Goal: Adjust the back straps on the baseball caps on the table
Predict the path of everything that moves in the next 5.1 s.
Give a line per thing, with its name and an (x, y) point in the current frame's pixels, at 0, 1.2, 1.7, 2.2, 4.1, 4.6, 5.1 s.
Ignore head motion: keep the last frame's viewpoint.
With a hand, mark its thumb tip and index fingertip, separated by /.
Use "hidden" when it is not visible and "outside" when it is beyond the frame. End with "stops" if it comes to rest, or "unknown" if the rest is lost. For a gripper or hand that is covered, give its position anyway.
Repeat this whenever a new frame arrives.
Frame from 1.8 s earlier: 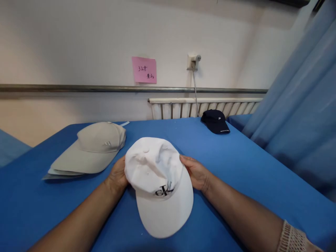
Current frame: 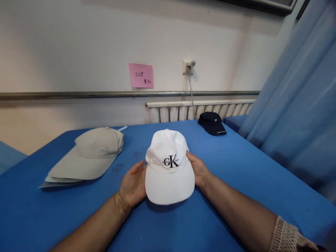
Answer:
white CK baseball cap: (169, 164) (185, 134) (215, 136) (237, 138) (242, 143) stops
left hand: (149, 161)/(162, 158) (163, 166)/(162, 162) (166, 167)/(165, 164) (166, 168)/(165, 165) (128, 156)/(127, 151) (70, 164)/(55, 175) unknown
right hand: (184, 151)/(176, 153) (205, 153)/(209, 154) unknown

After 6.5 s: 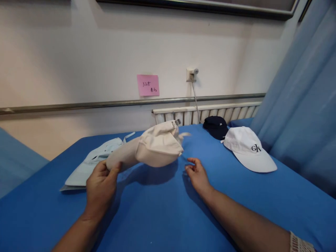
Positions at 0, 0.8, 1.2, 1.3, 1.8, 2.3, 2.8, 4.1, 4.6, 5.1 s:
beige baseball cap: (152, 147) (170, 170) (180, 159) (180, 160) (176, 159) (170, 158) (170, 158) (169, 160) (168, 160) (170, 156)
left hand: (122, 163)/(120, 160) (161, 139)/(159, 138) (175, 185)/(176, 173) (174, 186)/(175, 176) (160, 159)/(162, 156) (148, 157)/(148, 151) (181, 212)/(185, 203) unknown
right hand: (186, 167)/(187, 161) (187, 159)/(189, 162) (194, 155)/(193, 156) (193, 157)/(192, 156) (187, 162)/(187, 158) (188, 168)/(188, 166) (183, 182)/(184, 178) (182, 187)/(178, 185) (181, 180)/(178, 176) (184, 176)/(180, 172)

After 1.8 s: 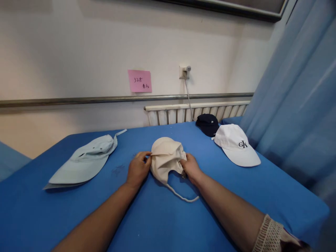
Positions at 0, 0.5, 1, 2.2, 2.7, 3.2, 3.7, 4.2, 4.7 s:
beige baseball cap: (167, 157) (161, 156) stops
left hand: (151, 156)/(152, 153) (137, 155)/(138, 149) (168, 207)/(172, 198) unknown
right hand: (177, 159)/(177, 155) (178, 165)/(178, 163) (173, 179)/(173, 175) (171, 184)/(167, 181) (170, 177)/(168, 173) (174, 173)/(170, 169) (169, 176)/(166, 172) (168, 178)/(166, 174) (169, 180)/(167, 176)

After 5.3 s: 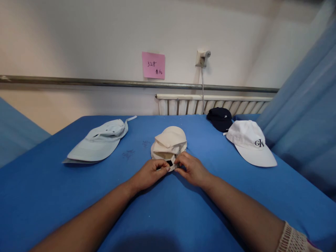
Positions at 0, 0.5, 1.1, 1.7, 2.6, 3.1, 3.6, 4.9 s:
left hand: (171, 168)/(168, 176) (170, 169)/(170, 174) (170, 170)/(169, 175) (171, 169)/(169, 174) (172, 170)/(170, 175) (172, 170)/(170, 175) (171, 169)/(169, 172) (166, 167)/(169, 166)

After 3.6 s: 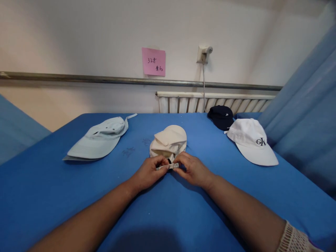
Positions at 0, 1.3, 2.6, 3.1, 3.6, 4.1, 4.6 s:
left hand: (170, 167)/(169, 170) (166, 165)/(169, 164) (169, 166)/(171, 162) (170, 165)/(170, 166) (170, 165)/(170, 168) (171, 166)/(171, 168) (168, 166)/(170, 165)

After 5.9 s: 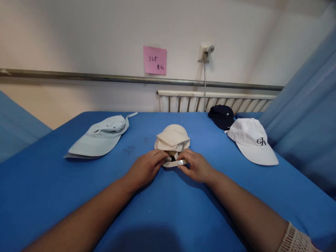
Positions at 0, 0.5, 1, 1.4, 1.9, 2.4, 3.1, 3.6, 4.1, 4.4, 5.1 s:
left hand: (165, 162)/(171, 160) (161, 157)/(159, 158) (158, 159)/(160, 158) (172, 167)/(169, 175) (177, 170)/(177, 170) (171, 165)/(170, 162) (164, 162)/(165, 158) (164, 162)/(165, 159) (169, 163)/(167, 160) stops
right hand: (180, 166)/(178, 163) (180, 167)/(177, 164) (180, 166)/(178, 163) (179, 166)/(177, 164) (178, 165)/(176, 160) (175, 165)/(170, 160) (180, 153)/(180, 156) (175, 159)/(179, 159) (177, 155)/(179, 155) (177, 155)/(180, 154) (173, 156)/(178, 161)

